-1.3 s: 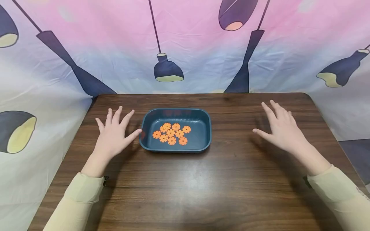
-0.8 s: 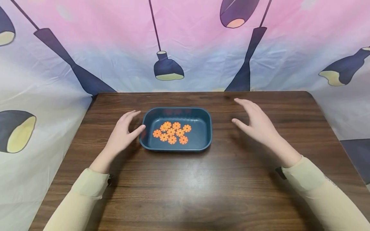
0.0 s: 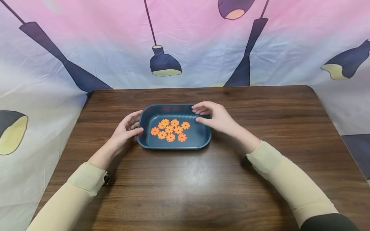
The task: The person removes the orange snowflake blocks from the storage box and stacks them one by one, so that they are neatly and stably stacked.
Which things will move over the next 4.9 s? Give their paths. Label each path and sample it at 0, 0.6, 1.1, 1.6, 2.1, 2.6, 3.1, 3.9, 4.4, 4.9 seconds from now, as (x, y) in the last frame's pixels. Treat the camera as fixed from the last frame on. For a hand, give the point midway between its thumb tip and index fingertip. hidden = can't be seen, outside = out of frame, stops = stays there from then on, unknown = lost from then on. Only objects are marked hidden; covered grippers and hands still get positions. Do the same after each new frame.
orange snowflake block: (182, 137) (182, 137) (182, 137) (182, 137) (181, 138) (181, 138) (182, 135) (208, 118) (225, 122) (227, 128)
right hand: (190, 114) (178, 125) (174, 136) (175, 139) (174, 140) (174, 140) (176, 137) (203, 115) (221, 119) (223, 125)

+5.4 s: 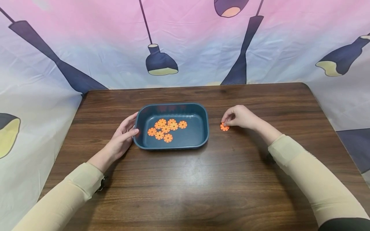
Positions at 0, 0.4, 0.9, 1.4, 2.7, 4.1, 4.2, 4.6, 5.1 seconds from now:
orange snowflake block: (183, 124) (183, 124) (183, 124) (183, 124) (183, 124) (183, 128) (184, 128) (183, 126) (196, 115)
right hand: (220, 124) (219, 124) (214, 114) (196, 112) (175, 125) (177, 130) (177, 129) (176, 125) (191, 112)

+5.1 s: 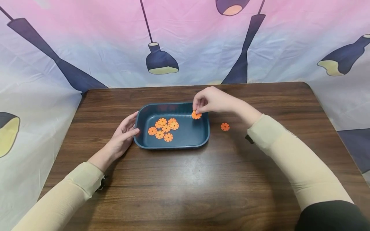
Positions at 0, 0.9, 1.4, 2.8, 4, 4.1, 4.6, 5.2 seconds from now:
orange snowflake block: (197, 115) (224, 119) (225, 126) stops
right hand: (191, 112) (220, 116) (221, 123) (216, 117) (174, 117) (172, 118) (168, 124) (167, 126)

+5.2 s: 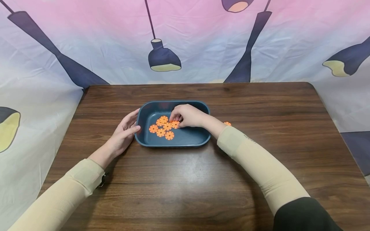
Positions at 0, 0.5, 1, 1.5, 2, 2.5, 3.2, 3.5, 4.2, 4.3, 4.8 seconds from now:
orange snowflake block: (175, 124) (176, 125) (176, 126) (183, 120) (198, 114) (219, 110) (228, 121) (227, 123) stops
right hand: (169, 124) (169, 126) (170, 125) (177, 118) (194, 110) (216, 107) (224, 117) (224, 120) (223, 121) stops

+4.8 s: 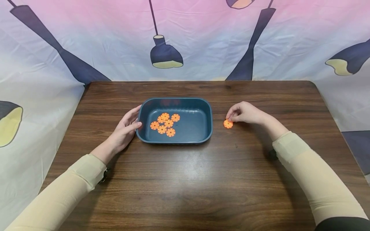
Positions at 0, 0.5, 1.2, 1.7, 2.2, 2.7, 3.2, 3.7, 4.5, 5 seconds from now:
orange snowflake block: (176, 117) (176, 117) (176, 117) (176, 117) (176, 117) (176, 117) (176, 118) (177, 119) (179, 122) (185, 120)
right hand: (224, 120) (224, 119) (209, 106) (192, 107) (179, 111) (172, 117) (169, 117) (169, 119) (171, 124) (178, 119)

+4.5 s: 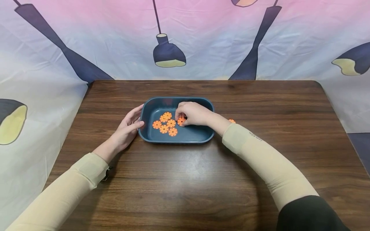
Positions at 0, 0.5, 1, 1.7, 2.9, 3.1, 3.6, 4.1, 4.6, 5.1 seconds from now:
orange snowflake block: (182, 121) (187, 119) (201, 114) (225, 117) (231, 122) stops
right hand: (174, 124) (181, 118) (196, 111) (221, 113) (228, 119) (228, 119) (227, 120) (226, 117) (215, 108) (195, 109)

